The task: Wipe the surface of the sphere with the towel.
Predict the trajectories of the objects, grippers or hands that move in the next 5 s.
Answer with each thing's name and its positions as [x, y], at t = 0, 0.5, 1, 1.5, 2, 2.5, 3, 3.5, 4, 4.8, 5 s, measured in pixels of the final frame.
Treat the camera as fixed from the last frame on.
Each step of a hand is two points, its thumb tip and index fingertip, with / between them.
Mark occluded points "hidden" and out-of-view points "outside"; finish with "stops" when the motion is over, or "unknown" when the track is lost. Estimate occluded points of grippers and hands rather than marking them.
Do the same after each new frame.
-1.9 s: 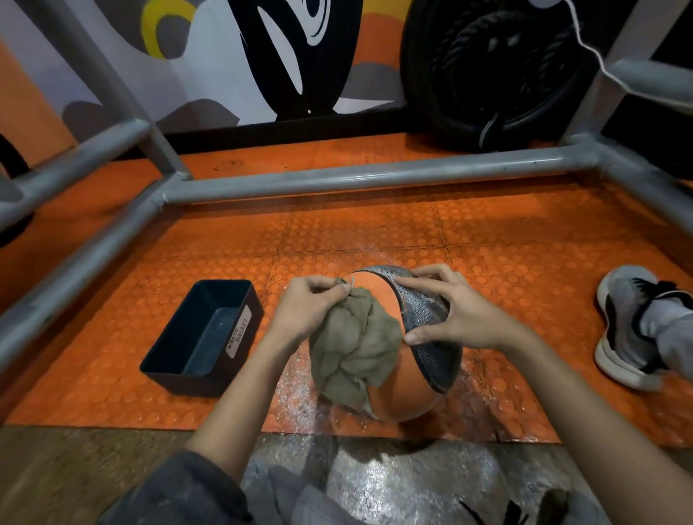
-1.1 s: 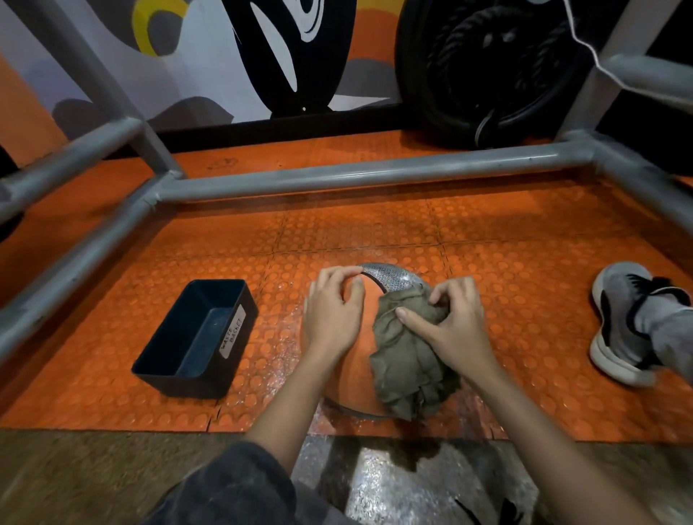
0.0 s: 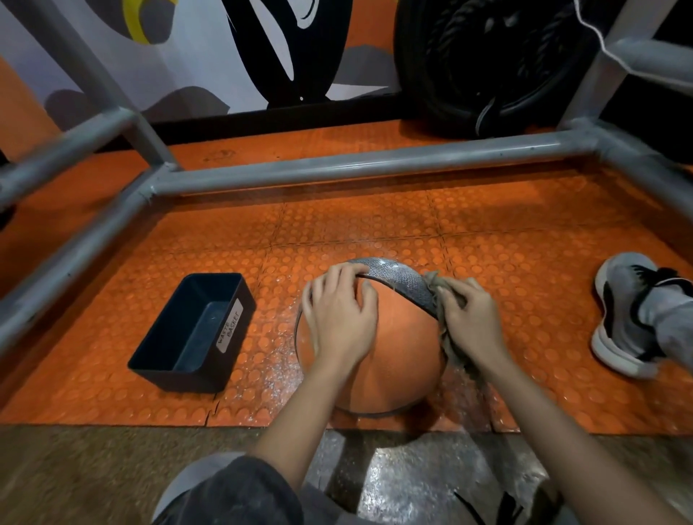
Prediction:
olive green towel: [447, 322] [454, 335] [454, 332] [452, 329] [458, 337] [409, 328] [398, 334] [417, 328] [428, 330] [448, 338] [440, 335]
left hand: [367, 281]/[370, 270] [360, 283]/[365, 271] [363, 283]/[366, 271] [367, 282]/[368, 269] [368, 284]/[371, 270] [335, 275]/[337, 278] [348, 286]/[346, 284] [376, 284]/[373, 281] [414, 340]/[380, 251] stops
right hand: [440, 286]/[433, 274] [450, 300]/[441, 293] [448, 295]/[438, 291] [445, 290]/[437, 290] [446, 294]/[439, 290] [392, 288]/[389, 281] [370, 302]/[368, 296] [390, 300]/[385, 296] [412, 285]/[407, 283] [439, 290]/[433, 288] [429, 288]/[421, 286]

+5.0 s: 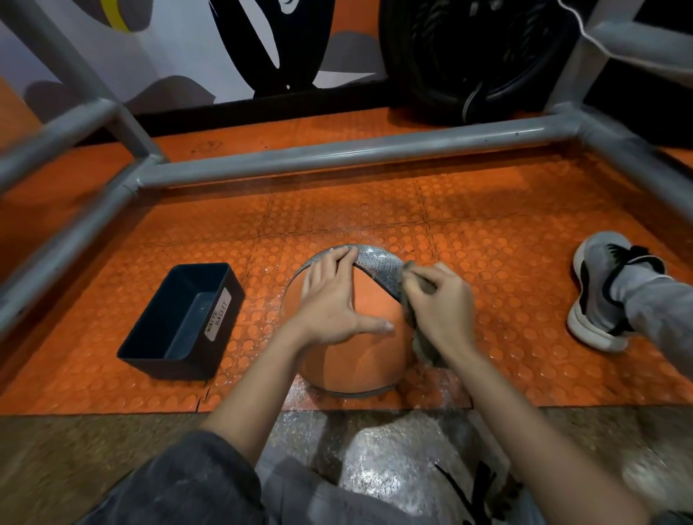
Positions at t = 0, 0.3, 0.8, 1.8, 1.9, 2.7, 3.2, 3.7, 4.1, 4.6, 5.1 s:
orange and gray medicine ball: [353, 320] [351, 321] [353, 319] [352, 317] [352, 317] [351, 317] [351, 320] [348, 320] [351, 321] [352, 323] [327, 336]
olive green towel: [418, 316] [422, 322] [426, 318] [394, 288] [404, 296] [421, 299] [394, 277] [384, 277] [435, 319] [424, 307] [353, 292]
left hand: [396, 322]/[360, 239] [389, 321]/[354, 239] [392, 319]/[359, 238] [395, 314]/[361, 236] [395, 317]/[361, 238] [395, 315]/[362, 237] [395, 324]/[366, 243] [382, 329]/[348, 243] [389, 326]/[353, 243] [397, 327]/[360, 245] [312, 315]/[306, 280]
right hand: [407, 272]/[400, 270] [415, 284]/[411, 278] [420, 280]/[416, 274] [377, 266]/[377, 267] [403, 272]/[396, 275] [425, 290]/[413, 279] [407, 287]/[382, 279] [396, 281]/[374, 274] [440, 308]/[422, 291] [435, 294]/[414, 279] [353, 300]/[339, 283]

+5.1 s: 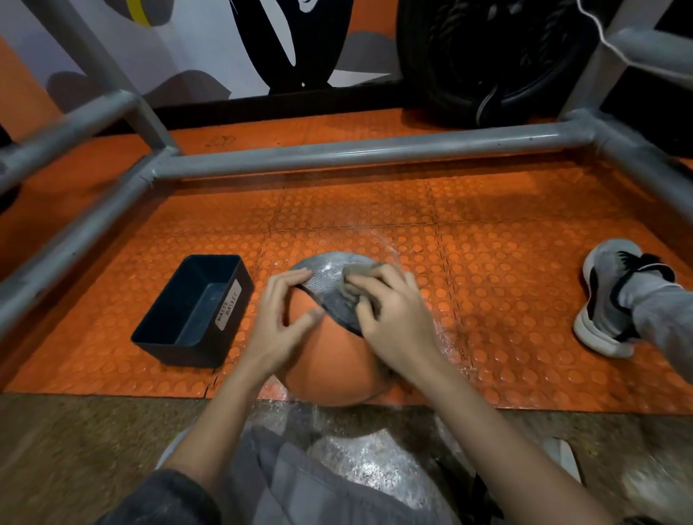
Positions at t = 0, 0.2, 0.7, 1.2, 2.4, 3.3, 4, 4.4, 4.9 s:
orange and gray medicine ball: [337, 328] [331, 335] [338, 336] [384, 314] [351, 322] [342, 321] [361, 315] [349, 314] [360, 313]
olive green towel: [363, 287] [399, 332] [409, 349] [456, 305] [412, 308] [389, 300] [436, 317] [376, 309] [438, 315]
left hand: [323, 306]/[318, 273] [279, 292]/[277, 285] [288, 277]/[292, 291] [345, 277]/[340, 284] [337, 275]/[340, 260] [306, 269]/[314, 260] [346, 259]/[353, 249] [331, 249]/[337, 244] [363, 248]/[357, 243]
right hand: [363, 295]/[350, 277] [396, 297]/[388, 278] [412, 298]/[404, 293] [451, 264]/[441, 260] [399, 266]/[395, 263] [382, 269]/[379, 267] [432, 271]/[427, 268] [329, 316]/[332, 309] [428, 274]/[423, 266]

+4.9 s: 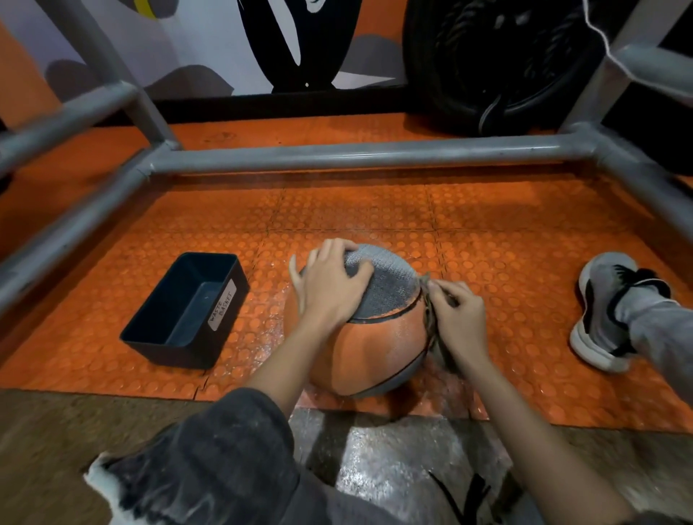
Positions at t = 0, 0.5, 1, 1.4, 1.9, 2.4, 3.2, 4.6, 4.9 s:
orange and gray medicine ball: [357, 319] [350, 323] [348, 323] [349, 321] [350, 321] [351, 319] [353, 323] [342, 321] [345, 319]
olive green towel: [436, 325] [417, 312] [424, 318] [387, 307] [379, 306] [391, 302] [425, 313] [377, 304] [402, 325]
left hand: [364, 254]/[357, 247] [345, 257]/[336, 251] [347, 260]/[334, 255] [344, 256]/[335, 250] [355, 257]/[342, 247] [360, 257]/[347, 249] [363, 264]/[346, 252] [340, 260]/[324, 253] [353, 258]/[335, 249]
right hand: [429, 282]/[423, 274] [410, 279]/[404, 276] [418, 282]/[410, 278] [374, 303]/[369, 296] [363, 301]/[357, 299] [378, 297]/[371, 293] [421, 275]/[412, 273] [374, 287]/[366, 286] [402, 290]/[396, 287]

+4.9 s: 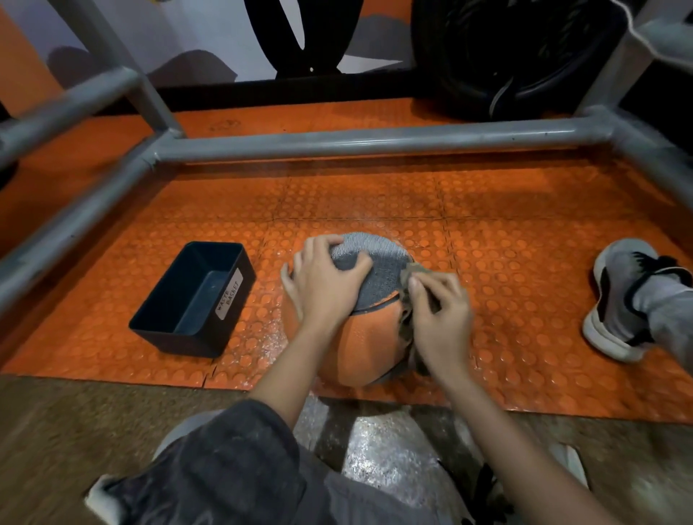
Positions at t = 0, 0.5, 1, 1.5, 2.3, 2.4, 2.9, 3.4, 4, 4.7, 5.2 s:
orange and gray medicine ball: [353, 308] [359, 303] [359, 298] [356, 299] [361, 304] [361, 301] [360, 302] [357, 302] [358, 303] [372, 319] [394, 317]
olive green towel: [412, 314] [429, 307] [415, 302] [406, 298] [435, 318] [423, 322] [430, 317] [429, 316] [417, 322] [458, 320] [477, 314]
left hand: [362, 246]/[343, 237] [388, 265]/[367, 232] [388, 297]/[379, 232] [382, 306]/[375, 237] [403, 318]/[390, 243] [402, 307]/[389, 237] [398, 309]/[386, 239] [390, 314]/[380, 241] [385, 311]/[375, 241] [378, 285]/[364, 253] [434, 312]/[412, 245]
right hand: [412, 279]/[405, 275] [426, 263]/[420, 257] [414, 288]/[406, 278] [409, 282]/[395, 272] [433, 281]/[419, 267] [419, 288]/[406, 279] [423, 282]/[411, 270] [425, 281]/[417, 265] [410, 293]/[399, 283] [448, 275]/[436, 264] [466, 270]/[452, 259]

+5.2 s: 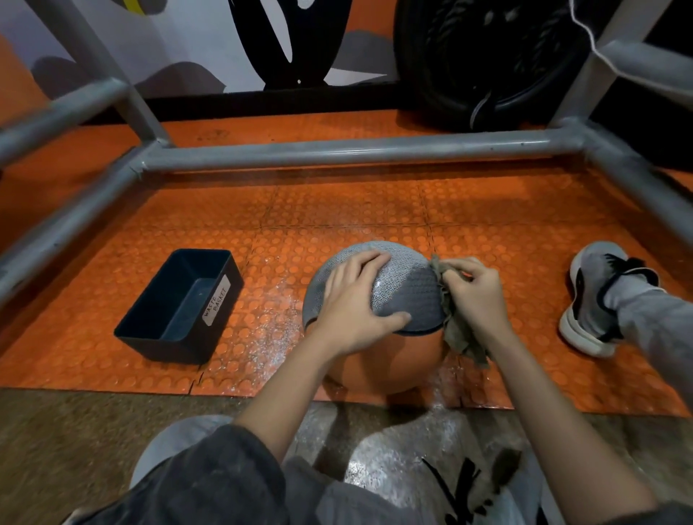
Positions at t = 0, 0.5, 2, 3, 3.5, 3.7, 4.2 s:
olive green towel: [456, 314] [457, 302] [417, 294] [437, 303] [424, 301] [453, 306] [442, 303]
left hand: [412, 312]/[392, 249] [408, 330]/[384, 255] [390, 328]/[363, 255] [398, 326]/[369, 254] [400, 326]/[370, 255] [404, 327]/[375, 255] [396, 328]/[370, 255]
right hand: [445, 272]/[431, 262] [443, 263]/[430, 254] [402, 275]/[385, 271] [420, 262]/[408, 258] [410, 268]/[396, 260] [440, 266]/[431, 253] [431, 263]/[420, 249]

